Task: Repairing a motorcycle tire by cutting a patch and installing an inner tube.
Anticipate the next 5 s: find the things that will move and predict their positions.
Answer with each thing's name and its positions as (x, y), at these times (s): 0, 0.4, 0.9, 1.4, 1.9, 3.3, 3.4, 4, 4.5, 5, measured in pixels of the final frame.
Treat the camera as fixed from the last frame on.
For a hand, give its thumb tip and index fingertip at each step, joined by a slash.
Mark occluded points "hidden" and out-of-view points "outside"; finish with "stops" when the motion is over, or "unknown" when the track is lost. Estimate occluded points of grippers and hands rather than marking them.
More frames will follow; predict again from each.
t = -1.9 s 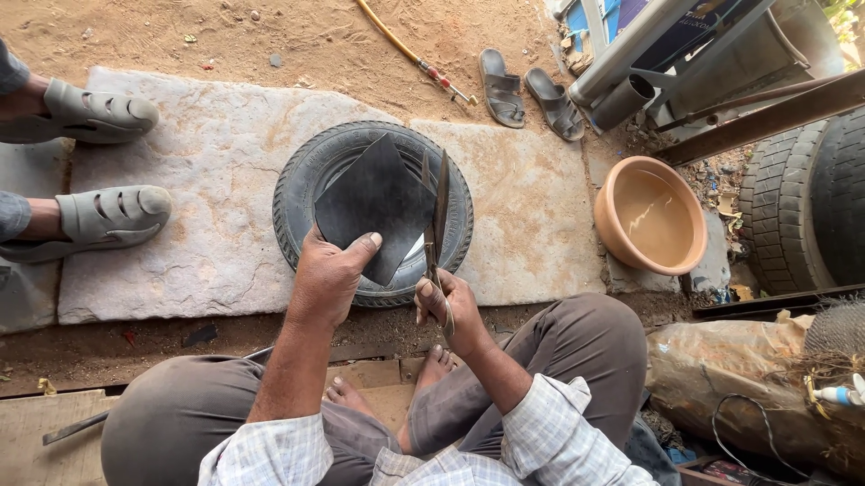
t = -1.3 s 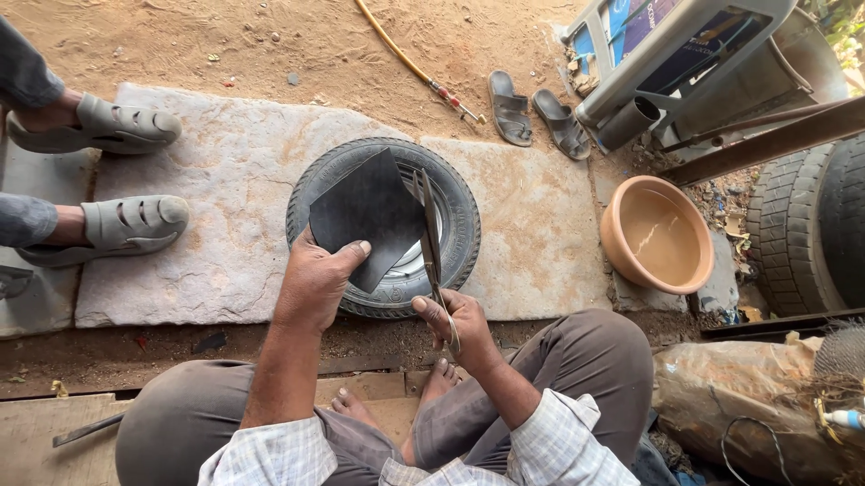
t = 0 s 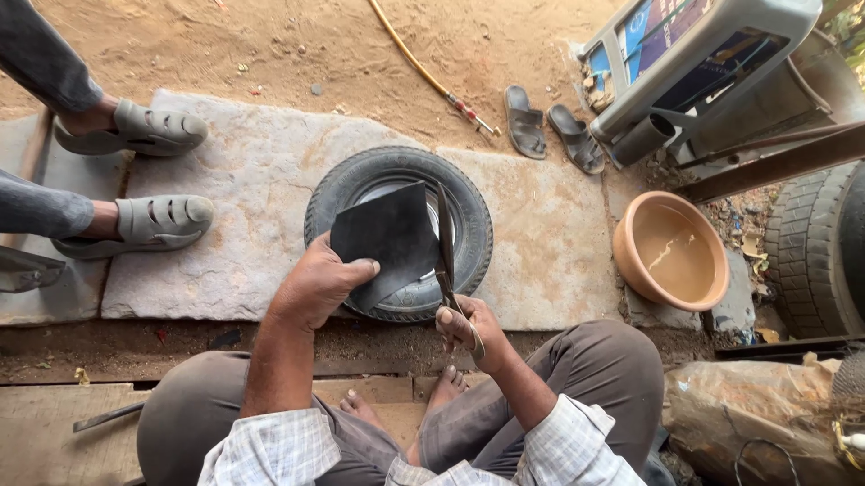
black rubber patch: (388, 240) (382, 241) (397, 262) (394, 262) (396, 270) (387, 289) (384, 290) (385, 292) (385, 292) (365, 235)
large metal scissors: (446, 263) (446, 261) (450, 267) (447, 266) (449, 264) (455, 277) (452, 278) (452, 281) (450, 281) (468, 260)
left hand: (376, 265)/(383, 240) (373, 264)/(378, 235) (381, 279)/(390, 252) (377, 279)/(384, 254) (379, 288)/(384, 266) (368, 304)/(380, 289) (364, 303)/(380, 285) (365, 306)/(381, 290) (364, 306)/(381, 288) (356, 253)/(353, 242)
right hand: (442, 312)/(445, 326) (434, 310)/(440, 324) (438, 315)/(438, 319) (435, 310)/(446, 326) (440, 315)/(451, 321) (464, 313)/(489, 315) (465, 313)/(488, 313) (458, 322)/(485, 321) (454, 322)/(481, 321) (456, 300)/(471, 300)

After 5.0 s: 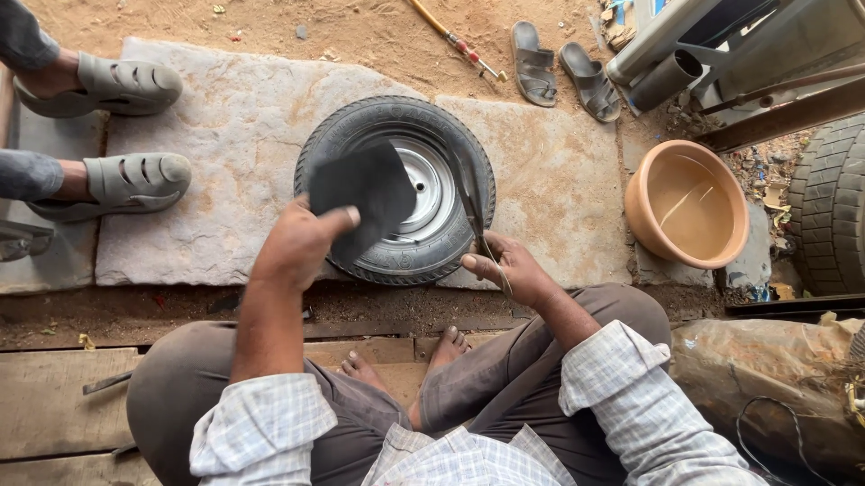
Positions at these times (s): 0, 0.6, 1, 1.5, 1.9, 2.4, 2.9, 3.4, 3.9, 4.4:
black rubber patch: (364, 196) (367, 162) (371, 178) (366, 180) (359, 162) (374, 162) (317, 156) (318, 142) (297, 122) (307, 125)
large metal scissors: (474, 220) (421, 242) (438, 226) (436, 225) (436, 231) (441, 229) (459, 202) (701, 289) hidden hidden
left hand: (354, 215)/(351, 203) (365, 188)/(389, 186) (406, 206)/(410, 209) (400, 207)/(405, 212) (383, 198)/(384, 196) (392, 201)/(398, 206) (350, 189)/(337, 169) (337, 177)/(325, 157) (324, 159)/(305, 140) (320, 163)/(322, 153)
right hand: (462, 263)/(478, 262) (409, 287)/(406, 301) (430, 258)/(415, 276) (432, 259)/(427, 282) (424, 270)/(433, 286) (427, 272)/(429, 279) (436, 242)/(449, 264) (689, 285)/(667, 295) (605, 359)/(597, 356) (637, 335)/(628, 329)

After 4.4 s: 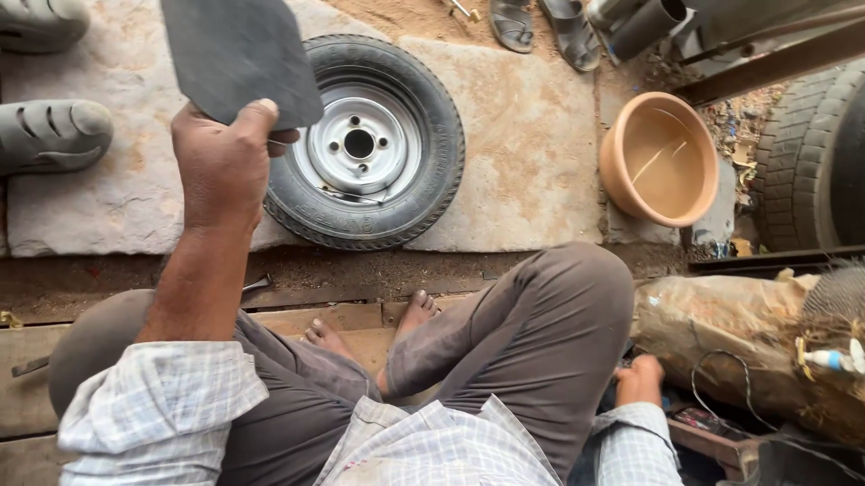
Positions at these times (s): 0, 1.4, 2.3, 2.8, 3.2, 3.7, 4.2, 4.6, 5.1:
black rubber patch: (243, 57) (215, 55) (233, 62) (230, 62) (228, 63) (230, 67) (293, 91) (383, 168) (400, 164)
left hand: (262, 105)/(265, 94) (242, 92)/(238, 72) (254, 103)/(258, 88) (248, 102)/(250, 84) (247, 104)/(249, 86) (248, 106)/(248, 86) (291, 135)/(288, 126) (362, 195)/(359, 190) (361, 127)/(375, 166)
right hand: (600, 300)/(591, 294) (384, 204)/(399, 200) (370, 190)/(372, 189) (392, 186)/(387, 183) (385, 202)/(381, 193) (396, 212)/(396, 210) (524, 27)/outside (423, 151)/(413, 132) (412, 175)/(406, 153)

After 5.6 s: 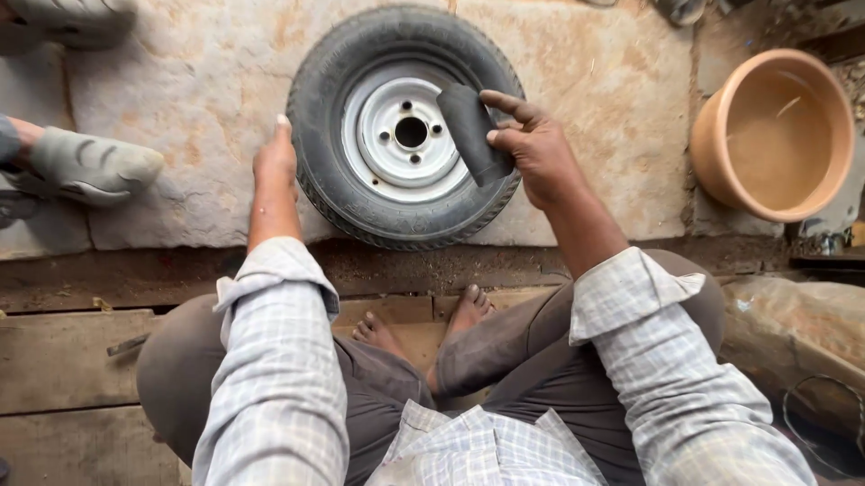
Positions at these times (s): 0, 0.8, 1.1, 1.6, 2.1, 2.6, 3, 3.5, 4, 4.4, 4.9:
black rubber patch: (473, 132) (605, 59) (702, 48) hidden hidden hidden hidden (496, 31) (542, 100) hidden hidden
tire on silver rim: (407, 130) (447, 109) (491, 112) (492, 161) (474, 139) (412, 119) (402, 125) (433, 153) (433, 203) (435, 191) (397, 189)
left hand: (281, 115)/(281, 146) (425, 39)/(351, 46) (482, 133)/(401, 57) (445, 273)/(380, 220) (485, 147)/(444, 91) (461, 188)/(470, 170) (464, 170)/(464, 160) (221, 35)/(191, 49) (431, 156)/(431, 159) (393, 169)/(393, 192) (394, 104)/(387, 93)
right hand: (490, 138)/(486, 96) (630, 42)/(628, 41) (752, 16)/(764, 18) (637, 41)/(627, 41) (621, 35)/(607, 68) (485, 22)/outside (453, 41)/(449, 13) (509, 90)/(495, 68) (584, 155)/(556, 131) (578, 87)/(551, 70) (520, 72)/(500, 60)

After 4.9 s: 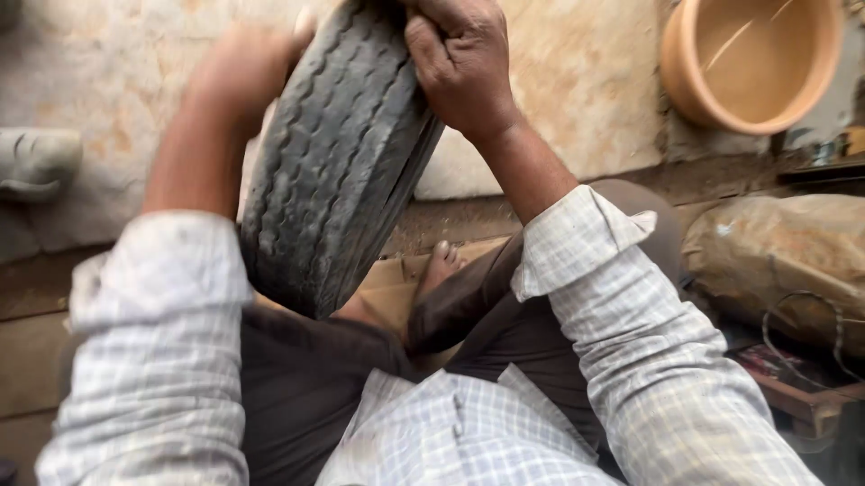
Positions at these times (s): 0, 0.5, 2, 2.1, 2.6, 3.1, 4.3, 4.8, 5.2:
black rubber patch: hidden hidden (407, 285) (406, 282) (386, 233) hidden hidden hidden hidden
tire on silver rim: (345, 155) (324, 155) (353, 181) (340, 171) (315, 163) (332, 170) (335, 188) (323, 190) (318, 113)
left hand: (316, 63)/(310, 52) (271, 66)/(301, 59) (295, 129)/(311, 102) (276, 132)/(296, 106) (238, 134)/(255, 117) (263, 141)/(281, 109) (265, 153)/(278, 126) (270, 134)/(287, 114) (235, 54)/(214, 63)
right hand: (420, 9)/outside (408, 19)/(416, 45) (423, 244)/(421, 244) (420, 249)/(419, 249) (391, 223)/(388, 205) (398, 208)/(393, 195) (421, 211)/(418, 200) (382, 232)/(379, 217) (349, 250)/(344, 217)

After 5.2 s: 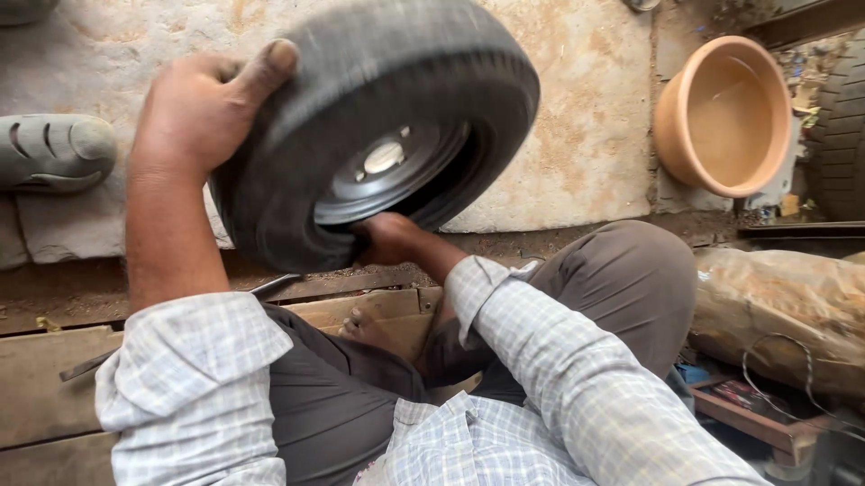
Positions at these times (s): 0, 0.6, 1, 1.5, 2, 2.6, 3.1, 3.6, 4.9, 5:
tire on silver rim: (376, 135) (324, 144) (327, 150) (426, 143) (433, 146) (429, 130) stops
gray rubber inner tube: hidden hidden hidden hidden hidden (625, 407) (604, 382) (671, 317) (430, 143) (423, 141)
left hand: (304, 75)/(265, 79) (230, 102)/(204, 91) (221, 108)/(206, 119) (330, 126)/(312, 141) (336, 133)/(305, 153) (293, 122)/(249, 129) unknown
right hand: (357, 267)/(351, 234) (372, 272)/(357, 240) (365, 261)/(376, 239) (452, 253)/(471, 233) (488, 156)/(475, 148) (640, 334)/(639, 328) (534, 410)/(541, 384) (771, 349)/(754, 346) (481, 173)/(459, 148) (525, 111)/(517, 95)

